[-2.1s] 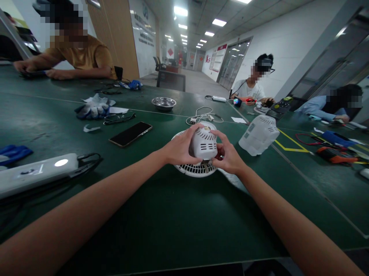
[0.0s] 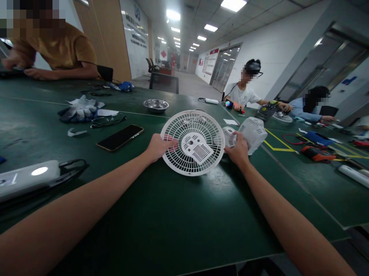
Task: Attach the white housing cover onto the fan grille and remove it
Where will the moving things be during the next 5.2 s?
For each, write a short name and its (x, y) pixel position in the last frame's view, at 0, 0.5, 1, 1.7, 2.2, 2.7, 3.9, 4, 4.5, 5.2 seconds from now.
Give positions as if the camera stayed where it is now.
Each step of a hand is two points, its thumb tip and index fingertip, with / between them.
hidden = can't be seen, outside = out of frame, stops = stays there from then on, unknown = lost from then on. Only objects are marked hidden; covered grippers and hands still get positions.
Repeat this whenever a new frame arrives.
white round fan grille with motor: (193, 143) (192, 143) (193, 142) (192, 143) (193, 142) (192, 142) (190, 142) (191, 142) (193, 139) (182, 159)
stack of white housing covers: (253, 134) (251, 135) (260, 122) (255, 131) (256, 132) (256, 131) (251, 137) stops
left hand: (179, 141)/(176, 141) (178, 141)/(176, 140) (177, 141)/(176, 140) (178, 141)/(176, 140) (177, 141)/(176, 140) (177, 141)/(176, 140) (177, 140)/(176, 139) (177, 140)/(176, 139) (160, 121)/(172, 133) (173, 139)/(178, 140)
right hand: (224, 144)/(231, 134) (244, 141)/(265, 129) (247, 131)/(265, 129) (248, 136)/(265, 132) (257, 132)/(271, 127) (256, 133)/(272, 125) (213, 141)/(216, 138) (215, 139)/(209, 142) (212, 143)/(213, 132) (208, 146)/(216, 128)

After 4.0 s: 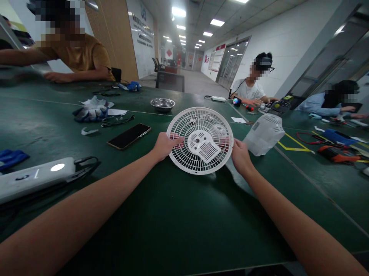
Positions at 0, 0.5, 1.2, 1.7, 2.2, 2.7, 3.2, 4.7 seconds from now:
white round fan grille with motor: (200, 141) (202, 138) (190, 158) (190, 161) (190, 161) (188, 172) (188, 172) (195, 168)
white vented housing cover: (217, 136) (217, 136) (219, 136) (224, 134) (204, 141) (204, 146) stops
left hand: (184, 139)/(183, 138) (167, 120)/(179, 132) (180, 137)/(185, 139) (180, 137)/(185, 139) (181, 133)/(182, 130) (195, 159)/(197, 143) (194, 158)/(197, 145) (200, 164)/(202, 125)
right hand: (223, 137)/(217, 140) (221, 142)/(221, 130) (216, 145)/(224, 126) (231, 133)/(228, 132) (207, 157)/(215, 129) (209, 161)/(214, 129) (207, 160)/(211, 129) (209, 163)/(210, 132)

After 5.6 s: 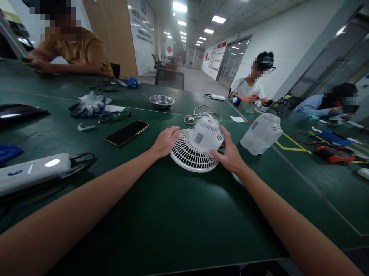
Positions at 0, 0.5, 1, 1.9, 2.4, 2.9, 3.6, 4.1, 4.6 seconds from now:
white round fan grille with motor: (192, 154) (202, 137) (202, 141) (196, 140) stops
stack of white housing covers: (261, 134) (261, 134) (261, 134) (264, 130) (249, 121) (264, 130) (267, 129) (267, 129) (265, 132)
white vented housing cover: (206, 135) (216, 141) (225, 134) (236, 141) (236, 141) hidden hidden hidden hidden
left hand: (181, 130)/(182, 128) (179, 127)/(181, 129) (186, 135)/(183, 136) stops
right hand: (210, 151)/(219, 125) (223, 137)/(216, 134) (226, 138)/(231, 127) (250, 139)/(269, 136) (236, 131)/(252, 128) (261, 133)/(277, 128) (267, 131)/(284, 124) (269, 129)/(285, 124) (271, 128)/(294, 121)

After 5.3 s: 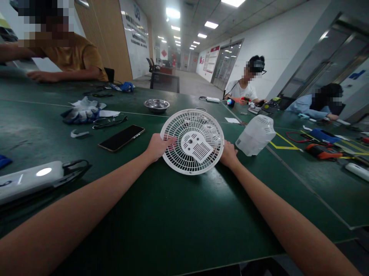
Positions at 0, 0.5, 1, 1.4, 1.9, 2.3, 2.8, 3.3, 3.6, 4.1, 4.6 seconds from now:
white round fan grille with motor: (192, 143) (192, 142) (189, 151) (184, 157) (185, 160) (185, 160) (185, 160) (184, 171) (183, 172) (182, 169) (189, 168)
white vented housing cover: (213, 138) (210, 134) (210, 134) (210, 134) (211, 136) (216, 134) (199, 141) (200, 146) (199, 147) (197, 146) (196, 145)
left hand: (177, 139)/(176, 138) (177, 136)/(175, 139) (162, 122)/(173, 138) (175, 137)/(176, 141) (175, 138)/(176, 136) (175, 137)/(177, 136) (181, 132)/(186, 129) (192, 155)/(189, 143) (191, 159)/(192, 144) (189, 158)/(193, 140) (191, 164)/(195, 125)
right hand: (208, 148)/(217, 143) (210, 143)/(198, 147) (207, 150)/(211, 135) (199, 159)/(202, 140) (211, 148)/(217, 131) (223, 137)/(224, 134) (207, 155)/(211, 131) (201, 160)/(205, 132) (201, 159)/(203, 132) (197, 161)/(204, 129) (203, 164)/(203, 132)

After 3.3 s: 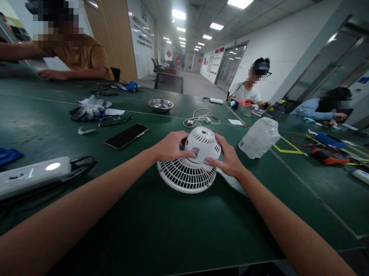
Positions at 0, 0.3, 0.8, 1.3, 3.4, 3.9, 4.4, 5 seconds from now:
white round fan grille with motor: (187, 171) (186, 172) (185, 169) (192, 168) (202, 143) (204, 145) (201, 145) (192, 139)
white vented housing cover: (203, 146) (202, 147) (201, 146) (199, 146) hidden (215, 140) (235, 135) (234, 143)
left hand: (195, 155)/(192, 143) (194, 159)/(195, 144) (192, 158)/(196, 140) (193, 165)/(199, 125) (184, 135)/(183, 137) (185, 137)/(184, 139) (182, 137)/(182, 138) (175, 135)/(174, 135)

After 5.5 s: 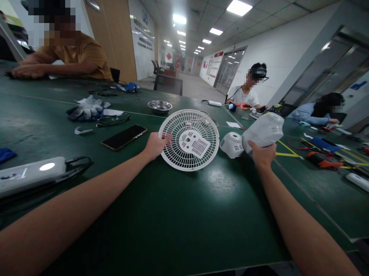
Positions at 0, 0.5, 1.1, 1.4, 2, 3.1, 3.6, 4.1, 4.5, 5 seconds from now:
white round fan grille with motor: (189, 140) (189, 141) (189, 141) (189, 141) (189, 140) (194, 147) (184, 157) (183, 161) (183, 161) (183, 170)
stack of white housing covers: (263, 132) (244, 131) (257, 136) (258, 136) (254, 138) stops
white vented housing cover: hidden hidden hidden hidden (221, 141) hidden (213, 140) (219, 136) (199, 142) (198, 147)
right hand: (248, 142)/(265, 142) (234, 141)/(248, 139) (258, 137)/(270, 135) (261, 137)/(273, 133) (216, 147)/(224, 142) (212, 151)/(214, 140) (213, 149)/(217, 136) (227, 137)/(220, 137) (204, 156)/(212, 135) (203, 159)/(207, 134)

